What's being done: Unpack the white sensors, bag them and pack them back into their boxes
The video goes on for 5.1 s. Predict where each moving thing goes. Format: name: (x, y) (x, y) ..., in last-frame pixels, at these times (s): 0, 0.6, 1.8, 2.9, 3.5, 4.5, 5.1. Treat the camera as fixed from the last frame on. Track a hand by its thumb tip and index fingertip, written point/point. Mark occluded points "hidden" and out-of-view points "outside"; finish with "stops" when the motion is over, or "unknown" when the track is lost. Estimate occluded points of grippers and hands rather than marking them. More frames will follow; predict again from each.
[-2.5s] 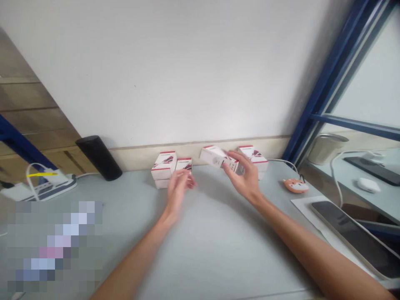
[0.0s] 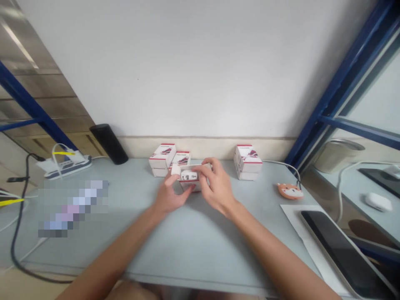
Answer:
white and red sensor box: (190, 178) (188, 174) (183, 178) (184, 176) (190, 180) (186, 188) (192, 183)
white motion sensor: hidden (190, 172) (189, 177) (188, 175) (194, 179) hidden (208, 170)
small white mounting bracket: hidden hidden (199, 174) hidden (211, 176) stops
left hand: (190, 185)/(179, 181) (189, 185)/(176, 176) (177, 188)/(183, 186) (175, 185)/(179, 185) (176, 191)/(185, 190) (182, 194)/(189, 193) (182, 188)/(187, 179)
right hand: (202, 176)/(192, 171) (214, 165)/(212, 163) (200, 185)/(196, 179) (219, 175)/(217, 178) (217, 167)/(212, 167) (201, 175)/(199, 176) (216, 159)/(215, 162)

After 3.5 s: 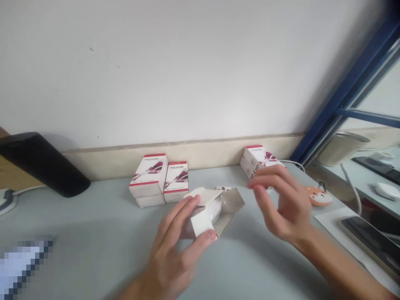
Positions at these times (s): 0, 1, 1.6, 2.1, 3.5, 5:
white and red sensor box: (211, 213) (204, 227) (215, 218) (226, 159) (218, 176) (218, 176)
white motion sensor: (214, 209) hidden (243, 195) (277, 170) (231, 231) (212, 233)
clear plastic bag: hidden hidden (244, 190) (284, 165) (241, 187) (222, 164)
left hand: (188, 233)/(210, 237) (197, 235)/(217, 241) (196, 227)/(211, 217) (215, 171)/(232, 154) (219, 230)/(239, 229) (200, 222)/(218, 220)
right hand: (255, 189)/(250, 191) (226, 203)/(224, 205) (253, 177)/(250, 181) (325, 148)/(311, 150) (246, 149)/(242, 158) (227, 197)/(233, 214)

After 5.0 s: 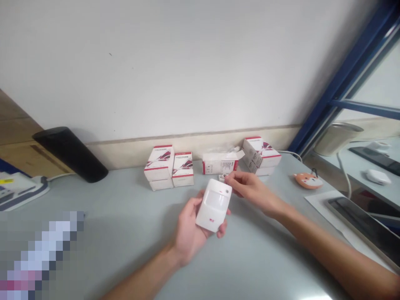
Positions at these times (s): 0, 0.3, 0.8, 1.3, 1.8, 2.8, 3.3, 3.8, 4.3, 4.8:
white motion sensor: (214, 206) (217, 206) (222, 214) (221, 215) (221, 216) (215, 212) (215, 209) (213, 208) (184, 184) (198, 193)
clear plastic bag: (222, 152) (222, 152) (222, 152) (222, 152) (222, 152) (222, 152) (222, 152) (222, 152) (215, 151) (208, 162)
left hand: (204, 197)/(219, 197) (206, 196)/(225, 204) (212, 201)/(227, 212) (211, 205)/(227, 206) (213, 208)/(219, 211) (204, 201)/(221, 202) (205, 201)/(221, 203) (202, 199)/(221, 203) (175, 187)/(188, 176) (188, 190)/(202, 187)
right hand: (226, 177)/(232, 191) (252, 151)/(253, 167) (307, 125)/(300, 139) (300, 130)/(296, 144) (304, 132)/(305, 146) (251, 167)/(255, 181) (232, 187)/(245, 197) (230, 183)/(237, 195) (205, 164)/(208, 159) (217, 171)/(214, 172)

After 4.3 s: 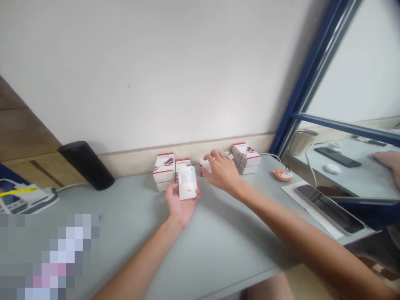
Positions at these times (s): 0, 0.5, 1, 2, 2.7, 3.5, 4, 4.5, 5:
white motion sensor: (188, 182) (199, 188) (199, 187) (198, 189) (197, 190) (197, 185) (203, 181) stops
clear plastic bag: (211, 156) (205, 165) (205, 167) (200, 177) (197, 180) (198, 173) (201, 166) (199, 173) (200, 178)
left hand: (181, 185)/(190, 176) (191, 186)/(202, 184) (194, 185)/(202, 180) (195, 186)/(202, 180) (192, 188)/(198, 180) (194, 179)/(200, 177) (199, 182)/(199, 176) (200, 193)/(202, 188) (208, 194)/(200, 179)
right hand: (203, 166)/(205, 162) (213, 171)/(211, 171) (211, 176)/(209, 176) (209, 190)/(208, 189) (206, 188)/(204, 187) (206, 175)/(207, 171) (203, 184)/(201, 176) (207, 194)/(203, 183) (208, 200)/(203, 192)

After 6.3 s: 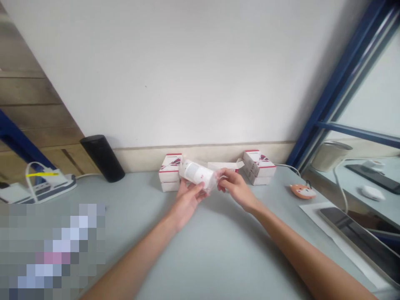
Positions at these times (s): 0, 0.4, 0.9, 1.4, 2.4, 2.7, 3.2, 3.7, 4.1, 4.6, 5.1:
white motion sensor: (197, 174) (194, 177) (215, 177) (211, 194) (210, 189) (207, 193) (207, 179) (200, 182) (195, 197) (199, 192) (232, 158)
clear plastic bag: (199, 174) (197, 180) (215, 177) (212, 193) (212, 185) (208, 191) (204, 177) (201, 181) (195, 191) (200, 188) (233, 155)
left hand: (204, 182)/(196, 168) (205, 184)/(192, 171) (211, 192)/(211, 199) (211, 197)/(212, 186) (215, 195)/(210, 182) (205, 185)/(209, 189) (196, 188)/(198, 182) (188, 171)/(195, 185) (189, 173)/(204, 179) (195, 179)/(202, 178) (212, 187)/(216, 187)
right hand: (217, 180)/(217, 179) (211, 179)/(211, 179) (235, 169)/(232, 168) (225, 184)/(217, 184) (222, 173)/(218, 172) (220, 178)/(213, 175) (219, 175)/(219, 172) (215, 178)/(214, 173) (194, 214)/(194, 181) (199, 213)/(202, 182) (227, 173)/(240, 155)

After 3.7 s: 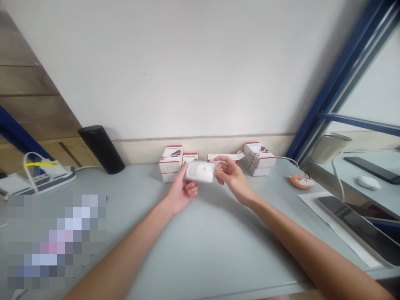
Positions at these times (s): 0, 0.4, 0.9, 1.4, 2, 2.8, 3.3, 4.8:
white and red sensor box: (223, 162) (223, 162) (223, 162) (223, 162) (222, 165) (212, 182) (208, 178) (214, 175)
white motion sensor: (201, 172) (196, 186) (200, 182) (233, 147) (260, 138) (223, 154) (210, 156) hidden
clear plastic bag: (202, 171) (196, 181) (201, 178) (234, 145) (260, 137) (223, 152) (211, 155) hidden
small white mounting bracket: (230, 177) (230, 177) (230, 177) (230, 177) (230, 177) (230, 177) (230, 177) (218, 159)
left hand: (189, 162)/(196, 175) (190, 163)/(204, 170) (196, 170)/(202, 169) (213, 177)/(217, 177) (220, 166)/(218, 151) (209, 180)/(204, 169) (209, 175)/(200, 162) (211, 186)/(203, 164)
right hand: (216, 167)/(215, 163) (195, 202)/(195, 171) (200, 202)/(203, 173) (228, 163)/(241, 144) (254, 146)/(270, 134) (227, 163)/(229, 149) (222, 166)/(219, 161) (229, 164)/(221, 161)

